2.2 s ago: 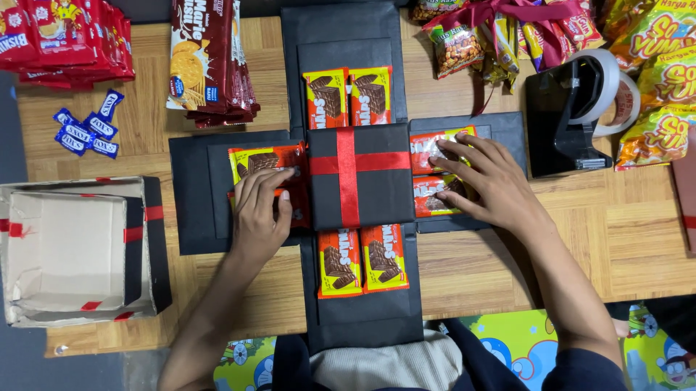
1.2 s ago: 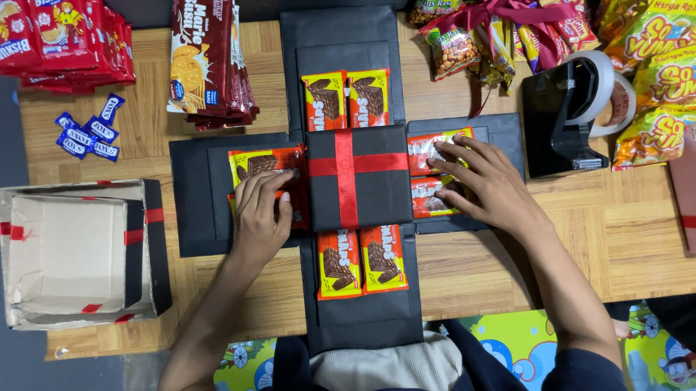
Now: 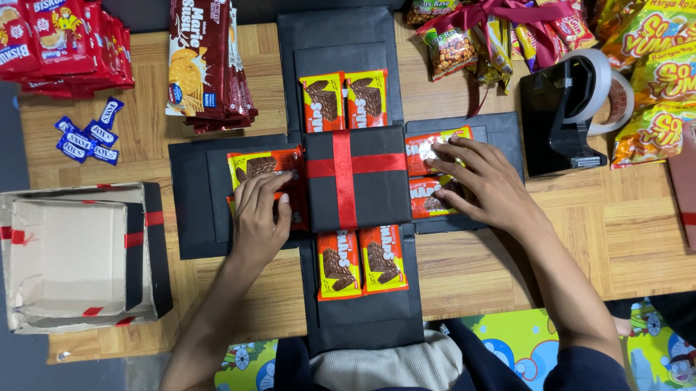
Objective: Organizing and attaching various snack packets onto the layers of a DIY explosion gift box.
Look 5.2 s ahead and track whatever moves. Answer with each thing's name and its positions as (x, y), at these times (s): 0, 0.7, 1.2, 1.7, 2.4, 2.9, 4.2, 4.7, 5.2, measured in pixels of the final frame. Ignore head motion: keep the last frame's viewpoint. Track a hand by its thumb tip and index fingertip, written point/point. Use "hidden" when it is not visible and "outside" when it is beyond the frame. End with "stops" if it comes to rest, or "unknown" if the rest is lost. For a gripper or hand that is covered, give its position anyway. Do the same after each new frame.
left hand: (285, 193)/(291, 174) (286, 192)/(294, 174) (286, 189)/(294, 171) (287, 191)/(294, 172) (287, 190)/(294, 173) (287, 192)/(294, 173) (287, 192)/(294, 174) (287, 191)/(294, 174) (405, 264)/(434, 249)
right hand: (437, 192)/(431, 163) (438, 191)/(432, 163) (439, 190)/(432, 162) (439, 187)/(435, 161) (437, 187)/(433, 161) (436, 186)/(433, 162) (435, 183)/(432, 162) (435, 183)/(432, 161) (488, 162)/(486, 147)

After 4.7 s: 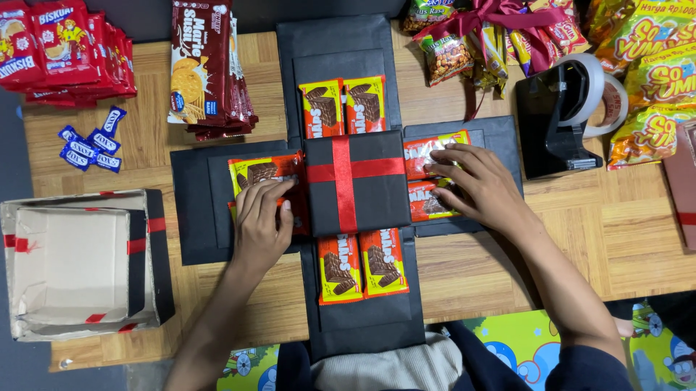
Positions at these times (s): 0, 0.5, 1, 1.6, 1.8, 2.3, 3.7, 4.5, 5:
strip of clear adhesive tape: hidden hidden (585, 133) (602, 182) (593, 197) (592, 200) (598, 205) (586, 208) (589, 210)
left hand: (286, 199)/(293, 181) (403, 269)/(432, 254) (546, 246)/(566, 234) (564, 210)/(569, 207) (587, 203)/(582, 199) (592, 186)/(584, 196) (584, 182)/(589, 194) (575, 191)/(580, 198) (617, 198)/(623, 195)
right hand: (433, 188)/(429, 167) (484, 167)/(481, 152) (584, 138)/(581, 149) (620, 179)/(609, 198) (610, 206)/(604, 224) (604, 213)/(599, 228) (603, 210)/(601, 225) (605, 215)/(598, 230) (584, 216)/(579, 215)

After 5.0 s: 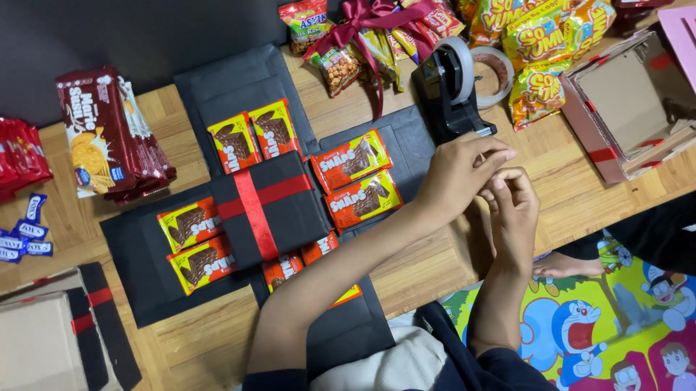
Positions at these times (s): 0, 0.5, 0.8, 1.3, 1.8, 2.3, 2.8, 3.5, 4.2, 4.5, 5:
strip of clear adhesive tape: (495, 173) (401, 187) (377, 179) (369, 166) (365, 163) (365, 165) (367, 161) stops
left hand: (506, 157)/(511, 153) (399, 159)/(415, 147) (369, 151)/(372, 149) (362, 149)/(364, 152) (357, 146)/(360, 145) (359, 143)/(363, 138) (360, 141)/(362, 139) (360, 144)/(362, 142) (363, 142)/(364, 136) (360, 144)/(362, 135) (355, 143)/(360, 136)
right hand: (497, 179)/(495, 179) (413, 201)/(414, 190) (387, 195)/(396, 164) (380, 193)/(370, 185) (379, 191)/(367, 183) (376, 192)/(367, 187) (379, 188)/(376, 183) (377, 188)/(368, 183) (375, 189)/(368, 184) (375, 190)/(370, 186) (376, 188)/(377, 185)

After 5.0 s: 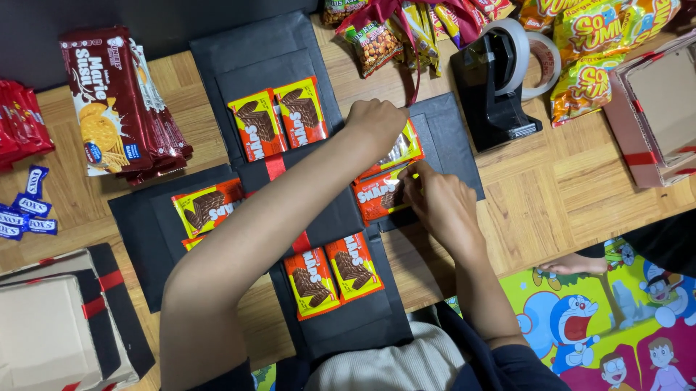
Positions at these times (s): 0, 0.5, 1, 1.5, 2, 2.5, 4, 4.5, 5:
right hand: (412, 185)/(411, 182) (409, 185)/(413, 169) (411, 186)/(415, 177) (415, 178)/(416, 170) (403, 169)/(405, 163) (405, 181)/(412, 160) (407, 187)/(394, 151) (406, 187)/(402, 165) (408, 186)/(391, 147)

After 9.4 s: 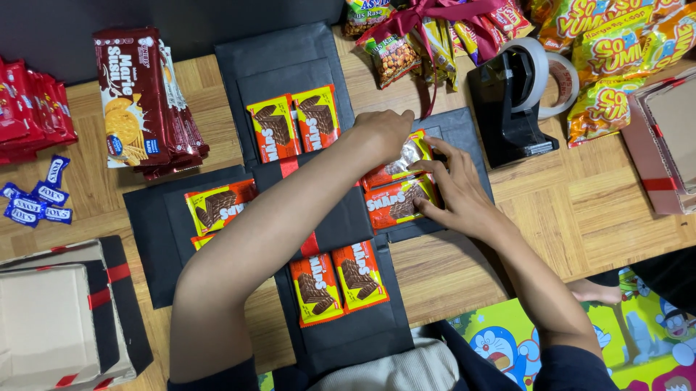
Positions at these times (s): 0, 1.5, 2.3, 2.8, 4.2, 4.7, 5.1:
right hand: (417, 201)/(412, 165) (419, 208)/(407, 161) (421, 208)/(408, 161) (419, 209)/(409, 161) (420, 209)/(410, 161) (419, 206)/(417, 179) (419, 207)/(417, 180)

